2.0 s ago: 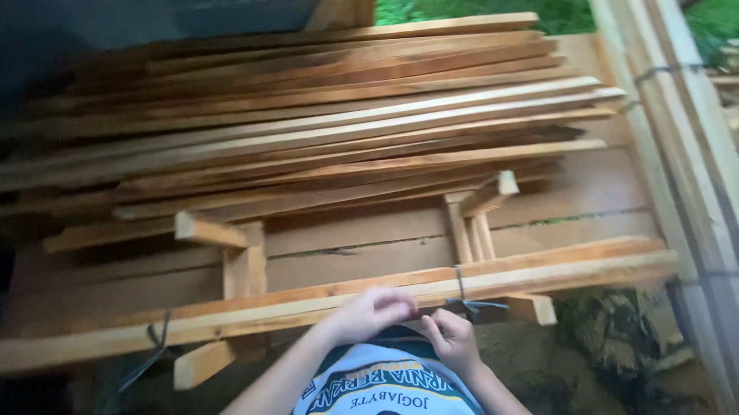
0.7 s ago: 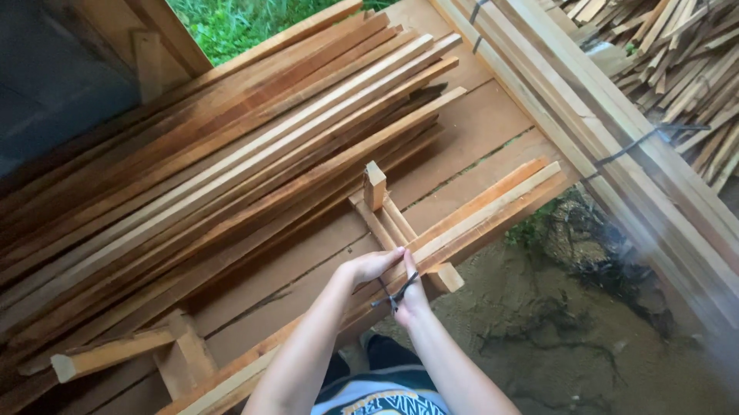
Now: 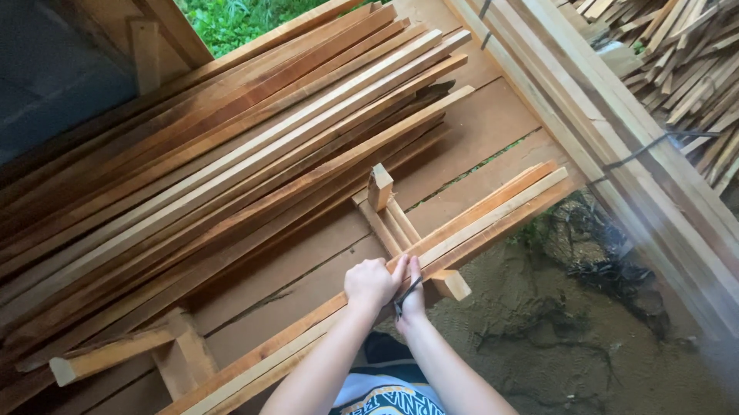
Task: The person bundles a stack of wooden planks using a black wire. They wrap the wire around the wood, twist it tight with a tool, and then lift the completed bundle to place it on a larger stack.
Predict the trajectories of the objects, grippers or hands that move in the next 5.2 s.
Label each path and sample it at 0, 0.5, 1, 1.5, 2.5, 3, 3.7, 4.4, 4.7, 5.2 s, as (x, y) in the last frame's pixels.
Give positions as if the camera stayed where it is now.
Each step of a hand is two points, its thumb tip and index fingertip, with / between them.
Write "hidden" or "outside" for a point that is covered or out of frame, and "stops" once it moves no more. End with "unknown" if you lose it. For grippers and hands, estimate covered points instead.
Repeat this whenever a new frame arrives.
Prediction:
tied bundle of wooden planks: (309, 337) (267, 362) (225, 385) (222, 386) (196, 396) (189, 395) (228, 372) (212, 378) (208, 369) (190, 342)
left hand: (407, 260)/(385, 278) (374, 279)/(377, 272) (249, 339)/(254, 348) (240, 343)/(249, 356) outside outside outside (175, 393)/(207, 380) (177, 382)/(206, 377) (178, 368)/(203, 364)
right hand: (421, 256)/(403, 260) (393, 291)/(386, 298) (269, 377)/(260, 329) (262, 370)/(266, 335) outside outside (145, 390)/(179, 363) (234, 338)/(274, 338) (230, 333)/(269, 335) (204, 310)/(252, 301)

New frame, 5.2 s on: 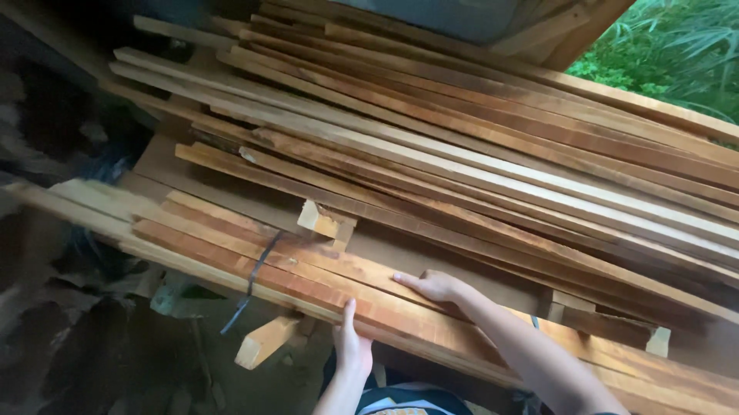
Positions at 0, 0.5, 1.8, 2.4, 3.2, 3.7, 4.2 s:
tied bundle of wooden planks: (387, 309) (389, 304) (450, 328) (436, 327) (428, 322) (418, 336) (402, 319)
left hand: (349, 303)/(350, 305) (342, 289)/(342, 283) (509, 347)/(500, 308) (509, 376)/(504, 313) (478, 382)/(509, 314) (433, 370)/(451, 323) (388, 344)/(413, 305)
right hand: (395, 277)/(416, 295) (391, 276)/(422, 278) (559, 378)/(521, 364) (540, 371)/(513, 356) (549, 373)/(515, 356) (513, 413)/(518, 407) (434, 366)/(449, 314)

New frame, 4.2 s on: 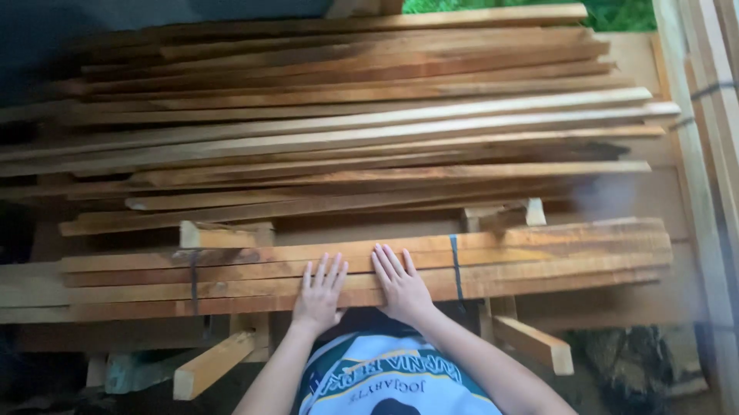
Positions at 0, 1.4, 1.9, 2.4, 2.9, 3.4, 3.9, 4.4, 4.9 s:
tied bundle of wooden planks: (326, 277) (313, 261) (305, 265) (306, 260) (312, 272) (323, 273) (324, 267) (321, 297) (315, 309)
left hand: (341, 309)/(346, 264) (156, 282)/(181, 286) (162, 281)/(183, 289) (164, 279)/(183, 306) (305, 342)/(310, 338) (316, 297)/(316, 311) (318, 300)/(323, 296) (319, 316)/(325, 309) (352, 341)/(352, 346)
right hand: (380, 306)/(374, 256) (168, 272)/(186, 231) (149, 261)/(186, 246) (213, 274)/(207, 260) (348, 257)/(362, 225) (341, 264)/(359, 249) (341, 263)/(356, 236) (353, 311)/(360, 273) (341, 326)/(353, 284)

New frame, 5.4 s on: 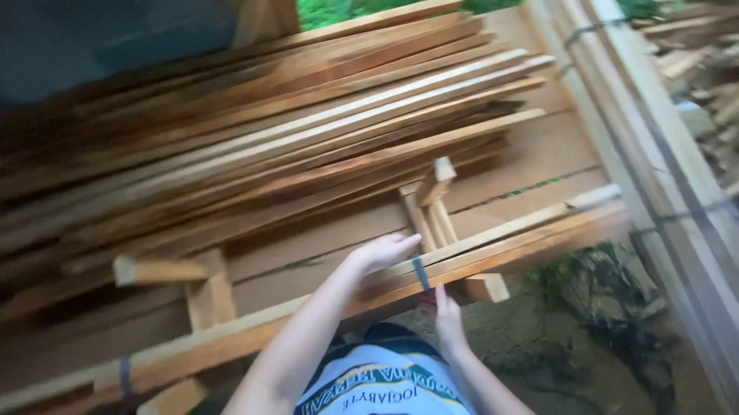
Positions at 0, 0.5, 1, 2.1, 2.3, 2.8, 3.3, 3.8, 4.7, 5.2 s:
tied bundle of wooden planks: (283, 327) (318, 313) (319, 317) (270, 328) (266, 327) (218, 330) (244, 317) (257, 315) (272, 315) (277, 304)
left hand: (418, 239)/(411, 245) (440, 240)/(415, 254) (437, 245)/(420, 255) (312, 329)/(304, 295) (312, 332)/(303, 294) (52, 385)/(24, 389) (79, 363)/(134, 340) (109, 366)/(152, 337) (242, 325)/(267, 334) (245, 300)/(270, 303)
right hand: (441, 287)/(421, 296) (460, 234)/(428, 256) (452, 244)/(429, 260) (336, 322)/(339, 291) (324, 328)/(326, 290) (180, 330)/(197, 307) (125, 345)/(154, 342) (134, 347)/(158, 342) (282, 269)/(307, 276) (277, 276)/(304, 285)

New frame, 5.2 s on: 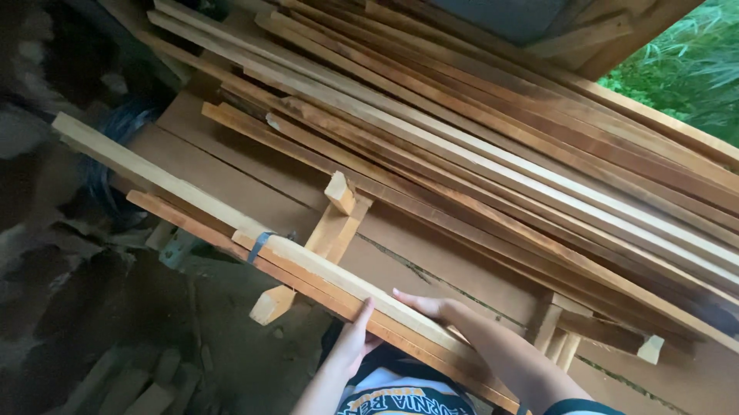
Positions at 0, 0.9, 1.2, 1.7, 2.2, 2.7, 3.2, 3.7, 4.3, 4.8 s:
tied bundle of wooden planks: (381, 317) (403, 293) (399, 295) (416, 310) (419, 317) (416, 310) (417, 311) (407, 304) (397, 296) (413, 298)
left hand: (370, 299)/(374, 307) (381, 298)/(387, 296) (386, 291)/(388, 290) (477, 327)/(470, 319) (517, 342)/(488, 318) (462, 375)/(502, 315) (458, 366)/(502, 316) (383, 324)/(412, 283) (400, 334)/(410, 289) (237, 230)/(212, 226)
right hand: (397, 291)/(397, 305) (407, 275)/(438, 281) (410, 271)/(435, 279) (485, 380)/(466, 393) (565, 397)/(524, 377) (549, 386)/(515, 375) (554, 391)/(513, 371) (435, 360)/(465, 315) (422, 340)/(451, 300) (308, 247)/(318, 220)

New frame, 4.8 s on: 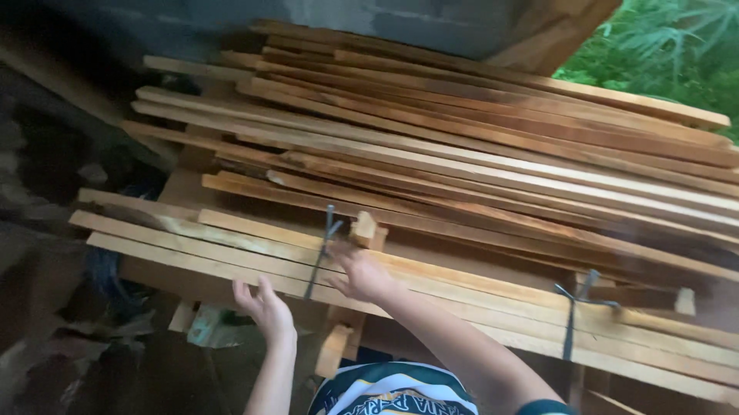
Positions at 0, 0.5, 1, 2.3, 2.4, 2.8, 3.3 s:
tied bundle of wooden planks: (436, 300) (426, 294) (428, 295) (414, 299) (416, 298) (424, 300) (426, 303)
left hand: (261, 279)/(235, 281) (280, 279)/(300, 267) (288, 273)/(300, 270) (375, 275)/(366, 301) (379, 275)/(371, 298) (392, 275)/(381, 293) (383, 289)/(380, 309)
right hand: (328, 278)/(331, 251) (286, 244)/(318, 243) (283, 246)/(311, 241) (450, 344)/(460, 280) (452, 342)/(456, 279) (456, 343)/(456, 282) (459, 311)/(468, 273)

